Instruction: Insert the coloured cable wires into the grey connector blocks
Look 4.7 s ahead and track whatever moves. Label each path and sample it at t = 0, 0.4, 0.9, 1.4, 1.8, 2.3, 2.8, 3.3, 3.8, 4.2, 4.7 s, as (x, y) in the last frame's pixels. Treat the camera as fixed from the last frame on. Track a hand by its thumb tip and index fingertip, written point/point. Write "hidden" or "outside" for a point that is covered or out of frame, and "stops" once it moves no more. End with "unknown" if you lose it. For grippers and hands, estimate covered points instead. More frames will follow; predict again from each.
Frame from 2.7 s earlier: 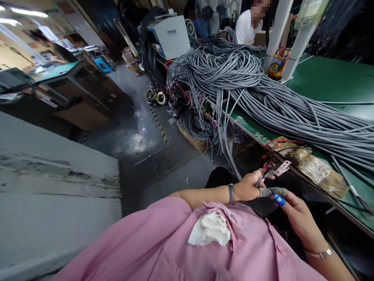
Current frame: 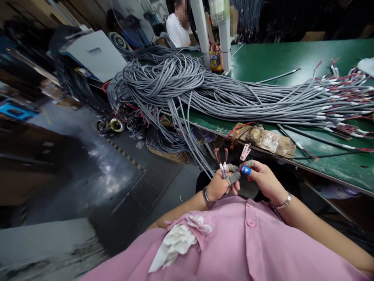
bunch of grey cables with coloured wire ends: (224, 171) (227, 172) (219, 168) (224, 170) (217, 169) (224, 173) (225, 173) (223, 172) (217, 169) (220, 171) (215, 169)
left hand: (241, 175)/(239, 177) (243, 178)/(239, 182) (235, 169)/(233, 178) (241, 177)/(239, 183) (233, 171)/(233, 174) (240, 179)/(237, 183) (241, 181)/(237, 189) (239, 175)/(236, 184) (233, 171)/(230, 179) (236, 174)/(233, 183) (231, 171)/(230, 179)
right hand: (243, 169)/(243, 169) (242, 170)/(246, 173) (240, 171)/(241, 172) (240, 173)/(240, 172) (242, 172)/(243, 167) (237, 173)/(239, 175) (243, 168)/(240, 167) (238, 172)/(240, 174) (240, 179)/(239, 180) (235, 171)/(237, 172) (236, 171)/(239, 174)

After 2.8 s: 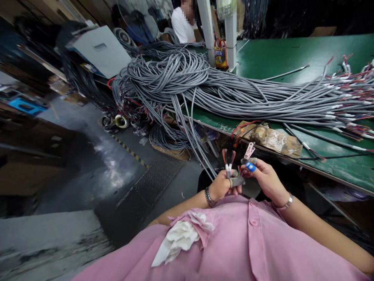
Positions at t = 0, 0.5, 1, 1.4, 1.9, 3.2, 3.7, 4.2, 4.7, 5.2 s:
bunch of grey cables with coloured wire ends: (228, 171) (226, 170) (221, 167) (224, 169) (218, 167) (222, 169) (223, 165) (229, 156) (231, 157) (227, 160)
left hand: (245, 180)/(241, 187) (243, 173)/(239, 182) (237, 169)/(234, 177) (239, 173)/(237, 181) (235, 170)/(233, 178) (236, 177)/(234, 181) (239, 172)/(235, 178) (244, 166)/(241, 170) (245, 169)/(242, 170) (244, 169)/(241, 174)
right hand: (247, 167)/(244, 165) (242, 170)/(244, 173) (244, 177)/(243, 179) (239, 170)/(241, 171) (240, 170)/(243, 173) (244, 173)/(242, 170) (260, 152)/(250, 159) (259, 146)/(247, 154) (261, 143)/(248, 150) (256, 146)/(248, 151)

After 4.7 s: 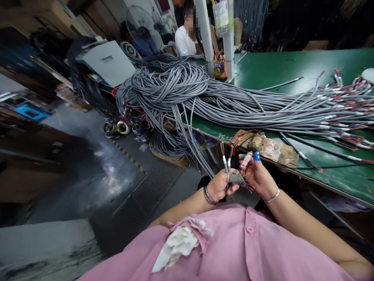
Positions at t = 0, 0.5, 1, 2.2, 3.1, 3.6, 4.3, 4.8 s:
bunch of grey cables with coloured wire ends: (227, 166) (224, 170) (226, 168) (223, 171) (222, 170) (223, 171) (222, 171) (219, 173)

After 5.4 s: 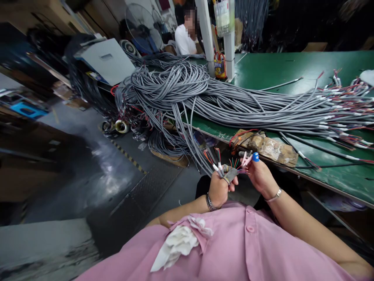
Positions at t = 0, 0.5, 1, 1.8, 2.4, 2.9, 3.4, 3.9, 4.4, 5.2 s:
bunch of grey cables with coloured wire ends: (219, 170) (221, 172) (220, 175) (221, 178) (221, 174) (226, 182) (211, 174) (218, 178) (216, 176) (215, 176)
left hand: (236, 170)/(235, 179) (238, 173)/(237, 184) (236, 175)/(235, 185) (236, 180)/(234, 188) (236, 176)/(237, 184) (242, 189)/(240, 197) (228, 174)/(231, 181) (233, 179)/(234, 186) stops
right hand: (254, 155)/(244, 161) (253, 154)/(247, 157) (259, 154)/(246, 157) (242, 176)/(242, 179) (243, 182)/(241, 178) (237, 181)/(239, 183) (236, 174)/(236, 175) (229, 173)/(232, 178) (232, 174)/(235, 177) (238, 176)/(237, 176)

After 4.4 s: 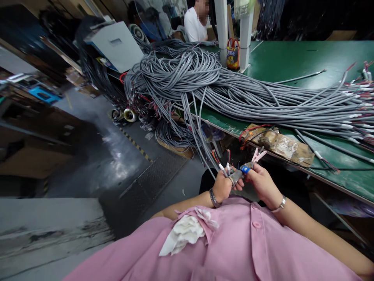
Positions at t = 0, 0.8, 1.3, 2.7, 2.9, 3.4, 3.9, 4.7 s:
bunch of grey cables with coloured wire ends: (225, 170) (224, 170) (220, 169) (236, 163) (236, 162) (235, 164) stops
left hand: (242, 172)/(243, 179) (242, 173)/(241, 180) (237, 168)/(237, 174) (254, 171)/(251, 175) (254, 170)/(251, 175) (253, 172)/(250, 176) (251, 170)/(248, 175) (252, 172)/(249, 178)
right hand: (243, 169)/(245, 173) (249, 172)/(247, 172) (244, 180)/(247, 182) (270, 150)/(255, 157) (268, 150)/(253, 154) (270, 149)/(256, 154) (268, 153)/(259, 157) (272, 149)/(257, 153)

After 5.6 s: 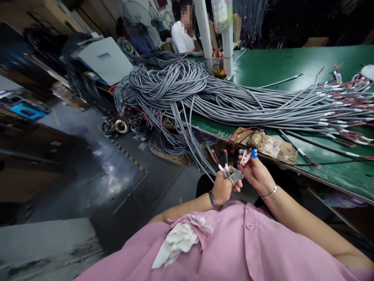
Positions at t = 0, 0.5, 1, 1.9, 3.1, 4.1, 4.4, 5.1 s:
bunch of grey cables with coloured wire ends: (224, 170) (218, 171) (223, 170) (230, 180) (216, 173) (215, 173) (214, 172) (218, 168)
left hand: (241, 171)/(240, 180) (236, 170)/(236, 177) (238, 168)/(238, 175) (246, 185)/(241, 190) (233, 178)/(235, 184) (232, 174)/(233, 183) (230, 173)/(232, 183) (235, 167)/(236, 175)
right hand: (253, 150)/(245, 154) (252, 152)/(244, 156) (251, 150)/(245, 155) (240, 176)/(241, 179) (238, 174)/(239, 179) (238, 173)/(241, 175) (240, 173)/(243, 175) (248, 155)/(246, 161)

